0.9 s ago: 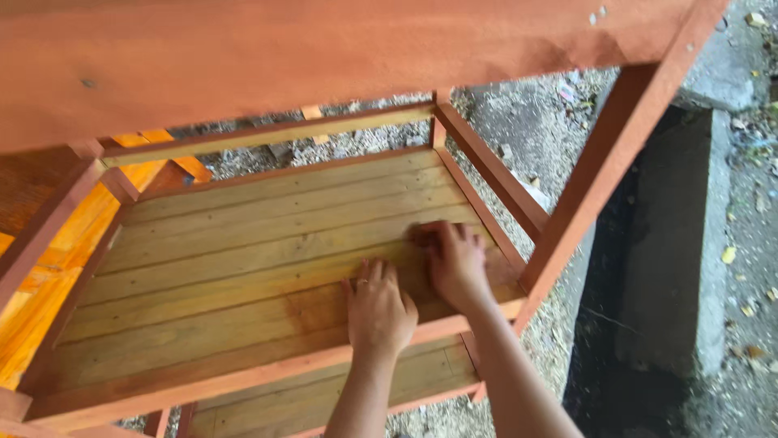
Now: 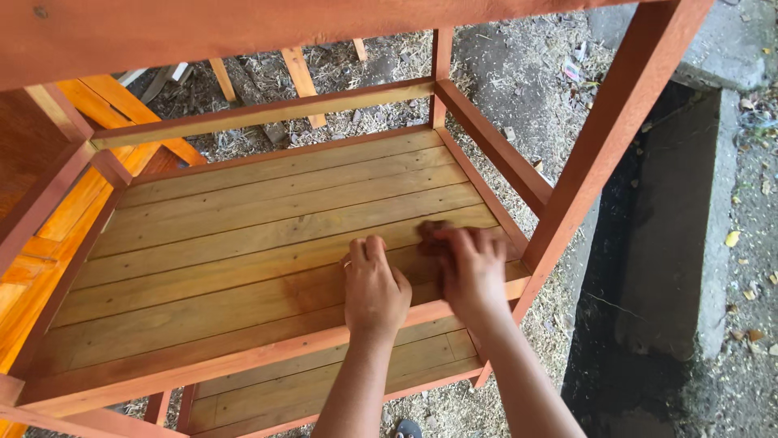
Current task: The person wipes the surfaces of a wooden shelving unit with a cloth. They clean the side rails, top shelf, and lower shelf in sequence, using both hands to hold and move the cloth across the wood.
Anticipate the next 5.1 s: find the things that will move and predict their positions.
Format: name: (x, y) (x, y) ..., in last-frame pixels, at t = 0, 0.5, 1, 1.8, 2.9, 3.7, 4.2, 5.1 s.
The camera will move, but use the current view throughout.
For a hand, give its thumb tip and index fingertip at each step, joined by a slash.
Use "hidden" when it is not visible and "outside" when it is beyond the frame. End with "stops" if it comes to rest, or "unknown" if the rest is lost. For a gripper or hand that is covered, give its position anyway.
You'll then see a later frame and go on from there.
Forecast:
reddish-brown stained cloth: (438, 243) (462, 241) (382, 250) (235, 281) (484, 215) (471, 243) (432, 268) (335, 297)
left hand: (386, 270)/(381, 247) (390, 268)/(382, 248) (369, 255)/(363, 236) (230, 290)/(211, 263) (239, 289)/(226, 268) (237, 281)/(228, 264) (244, 281)/(232, 264) (255, 276)/(242, 261)
right hand: (446, 256)/(441, 235) (473, 248)/(466, 228) (395, 253)/(387, 233) (245, 297)/(232, 277) (487, 223)/(488, 209) (463, 243)/(468, 234) (423, 266)/(424, 256) (323, 300)/(318, 290)

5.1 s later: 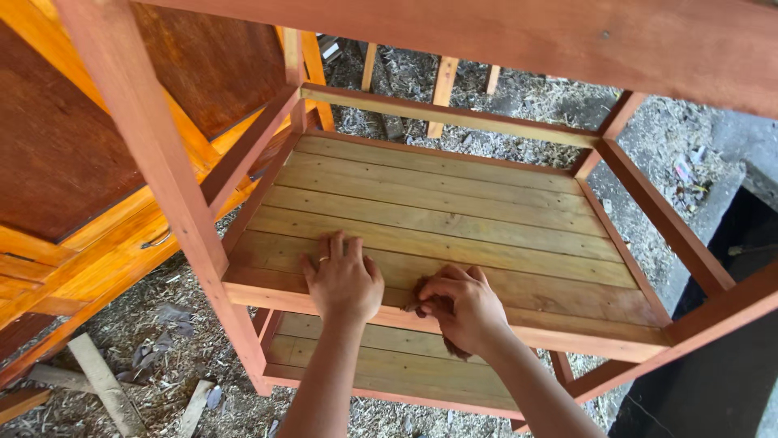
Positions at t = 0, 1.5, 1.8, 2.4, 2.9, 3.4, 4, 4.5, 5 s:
reddish-brown stained cloth: (435, 307) (301, 256) (324, 268) (322, 265) (530, 15) (513, 89) (488, 243) (435, 387) (449, 387)
left hand: (366, 260)/(357, 242) (231, 230)/(255, 228) (209, 243)/(244, 245) (204, 234)/(235, 232) (221, 225)/(236, 221) (297, 171)/(282, 141) (400, 186)/(384, 156) (365, 372)/(350, 305) (386, 371)/(359, 284)
right hand: (423, 305)/(422, 294) (297, 250)/(293, 246) (317, 262)/(311, 260) (314, 262)/(314, 254) (522, 5)/outside (521, 67)/(530, 65) (472, 238)/(483, 207) (430, 432)/(456, 357) (448, 434)/(462, 356)

